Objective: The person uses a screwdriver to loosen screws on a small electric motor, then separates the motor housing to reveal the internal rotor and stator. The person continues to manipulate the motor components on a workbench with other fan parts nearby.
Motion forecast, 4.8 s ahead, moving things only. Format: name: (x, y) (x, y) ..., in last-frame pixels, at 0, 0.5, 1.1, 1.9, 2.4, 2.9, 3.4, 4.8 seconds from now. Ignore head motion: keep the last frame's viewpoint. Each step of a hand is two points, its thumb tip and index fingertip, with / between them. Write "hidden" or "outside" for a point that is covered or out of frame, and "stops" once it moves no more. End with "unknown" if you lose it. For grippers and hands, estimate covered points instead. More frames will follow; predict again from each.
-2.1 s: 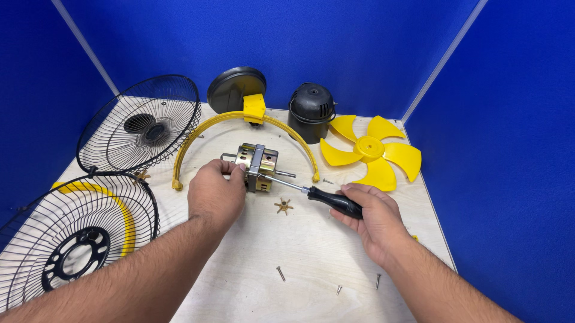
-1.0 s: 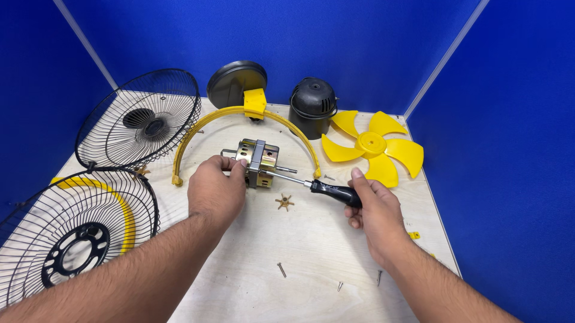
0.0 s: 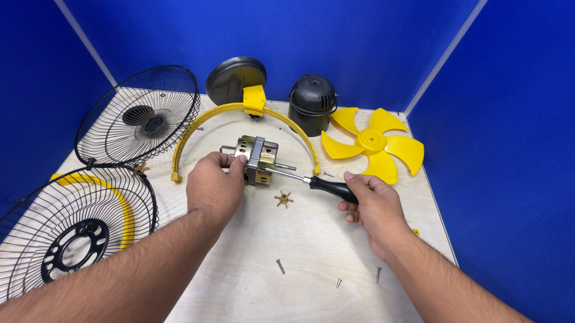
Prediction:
right hand: (347, 177)/(345, 184) (348, 178)/(344, 178) (350, 179)/(350, 178) (348, 179)/(348, 178) (358, 171)/(346, 178) (356, 173)/(347, 183) (343, 182)/(347, 177) (350, 175)/(346, 172)

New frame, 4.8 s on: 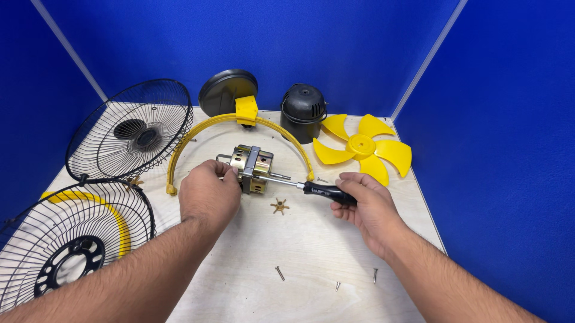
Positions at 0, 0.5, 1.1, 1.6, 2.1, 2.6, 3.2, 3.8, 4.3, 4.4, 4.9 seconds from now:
black-handled screwdriver: (311, 188) (311, 190) (310, 192) (312, 191) (311, 190) (310, 192) (318, 198) (326, 200) (317, 193) (318, 194) (327, 185)
left hand: (232, 172)/(231, 179) (232, 172)/(231, 179) (232, 170)/(230, 178) (235, 170)/(232, 179) (230, 171)/(228, 177) (230, 183)/(230, 176) (237, 192)/(239, 182) (242, 183)/(245, 176) (254, 186)/(255, 181) (254, 183)/(256, 181) (249, 181)/(251, 181)
right hand: (342, 182)/(338, 179) (332, 189)/(335, 182) (346, 184)/(336, 191) (338, 185)/(341, 180) (337, 190)/(341, 179) (337, 192)/(337, 186) (347, 197)/(345, 195) (358, 201)/(357, 203) (350, 190)/(347, 191) (351, 192)/(348, 191) (351, 194)/(349, 198)

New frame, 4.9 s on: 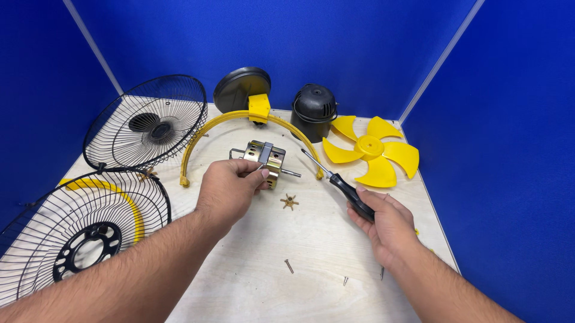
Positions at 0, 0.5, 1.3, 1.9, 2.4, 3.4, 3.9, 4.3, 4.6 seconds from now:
black-handled screwdriver: (338, 181) (324, 192) stops
long silver motor bolt: (260, 168) (261, 177) (324, 209) (393, 209) (402, 212) (411, 217) (416, 220) stops
left hand: (264, 174)/(265, 174) (267, 182)/(267, 183) (328, 214)/(323, 211) (355, 213)/(352, 204) (374, 204)/(363, 187) (372, 196)/(367, 191) (320, 188)/(316, 186) (267, 180)/(264, 175) (249, 163)/(243, 155)
right hand: (361, 190)/(359, 195) (335, 209)/(346, 203) (328, 206)/(325, 204) (396, 206)/(393, 204) (405, 210)/(404, 209) (404, 208)/(402, 205) (355, 190)/(353, 185) (324, 185)/(322, 181) (302, 176)/(303, 173)

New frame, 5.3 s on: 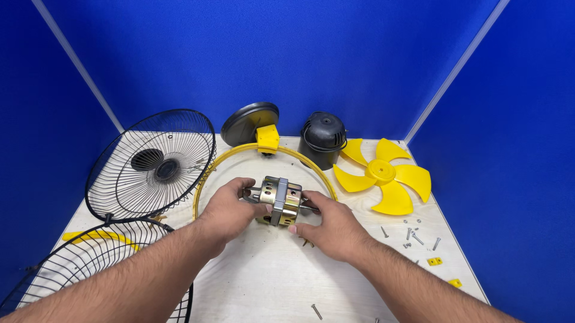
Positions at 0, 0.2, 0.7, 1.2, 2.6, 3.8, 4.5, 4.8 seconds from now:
electric motor body with copper coils and shaft: (278, 201) (278, 201) (273, 205) (273, 210) stops
brass-coloured motor end cover: (292, 205) (292, 202) (288, 207) (287, 212) stops
left hand: (268, 209)/(251, 184) (269, 204)/(254, 186) (263, 189)/(254, 200) (260, 194)/(245, 204) (270, 240)/(279, 188) (272, 235)/(272, 186) (276, 244)/(268, 192) (270, 247)/(268, 197)
right hand: (294, 230)/(307, 194) (292, 223)/(305, 192) (295, 195)/(295, 207) (295, 197)/(297, 199) (271, 244)/(284, 189) (272, 242)/(284, 189) (275, 247)/(280, 196) (272, 250)/(281, 196)

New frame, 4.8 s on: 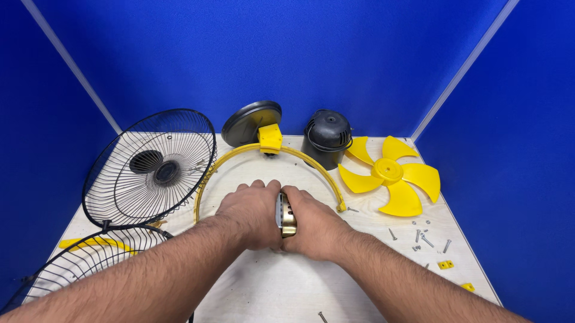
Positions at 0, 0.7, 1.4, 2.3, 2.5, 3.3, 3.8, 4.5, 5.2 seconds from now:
electric motor body with copper coils and shaft: (275, 214) (274, 215) (273, 215) (271, 216) (270, 216) (269, 217) (269, 219) (269, 220) (256, 210)
brass-coloured motor end cover: (288, 215) (286, 217) (287, 217) (285, 219) (284, 218) (284, 219) (290, 220) (296, 221) (284, 203)
left hand: (276, 250)/(272, 198) (276, 252)/(275, 199) (275, 253)/(271, 201) (274, 256)/(271, 203) (271, 252)/(272, 202) (268, 255)/(271, 206) (263, 250)/(270, 205) (262, 249)/(270, 206) (273, 242)/(258, 195)
right hand: (277, 253)/(285, 197) (279, 255)/(289, 206) (278, 255)/(290, 208) (277, 257)/(287, 208) (275, 258)/(293, 209) (273, 257)/(293, 210) (284, 258)/(296, 213) (288, 259)/(300, 208) (273, 224)/(297, 188)

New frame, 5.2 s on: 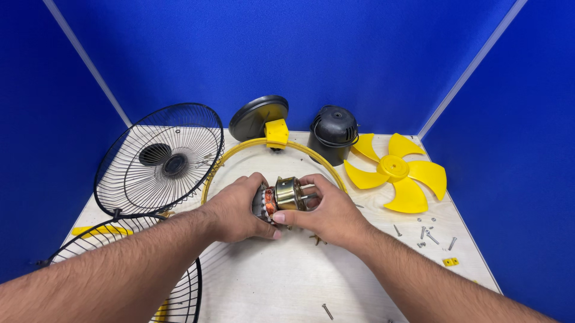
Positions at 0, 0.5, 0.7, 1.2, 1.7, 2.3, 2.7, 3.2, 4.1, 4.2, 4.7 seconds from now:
electric motor body with copper coils and shaft: (261, 205) (258, 206) (260, 206) (259, 206) (261, 209) (265, 208) (276, 210) (279, 211) (294, 219) stops
brass-coloured motor end cover: (289, 198) (286, 198) (288, 199) (291, 198) (294, 201) (327, 192) (344, 188) (349, 181) (317, 166) (315, 167) (323, 160)
left hand: (278, 236)/(263, 190) (274, 239)/(260, 196) (274, 239)/(260, 197) (274, 238)/(262, 197) (272, 241)/(263, 199) (275, 239)/(265, 197) (276, 241)/(273, 192) (279, 243)/(273, 192) (300, 167)/(301, 161) (301, 164)/(299, 159) (311, 169)/(306, 153)
right hand: (278, 218)/(302, 185) (274, 215)/(297, 185) (276, 215)/(297, 183) (279, 217)/(298, 182) (282, 214)/(301, 194) (326, 187)/(335, 177) (349, 180)/(346, 182) (379, 168)/(341, 177) (347, 151)/(316, 158) (320, 165)/(319, 157) (324, 154)/(337, 140)

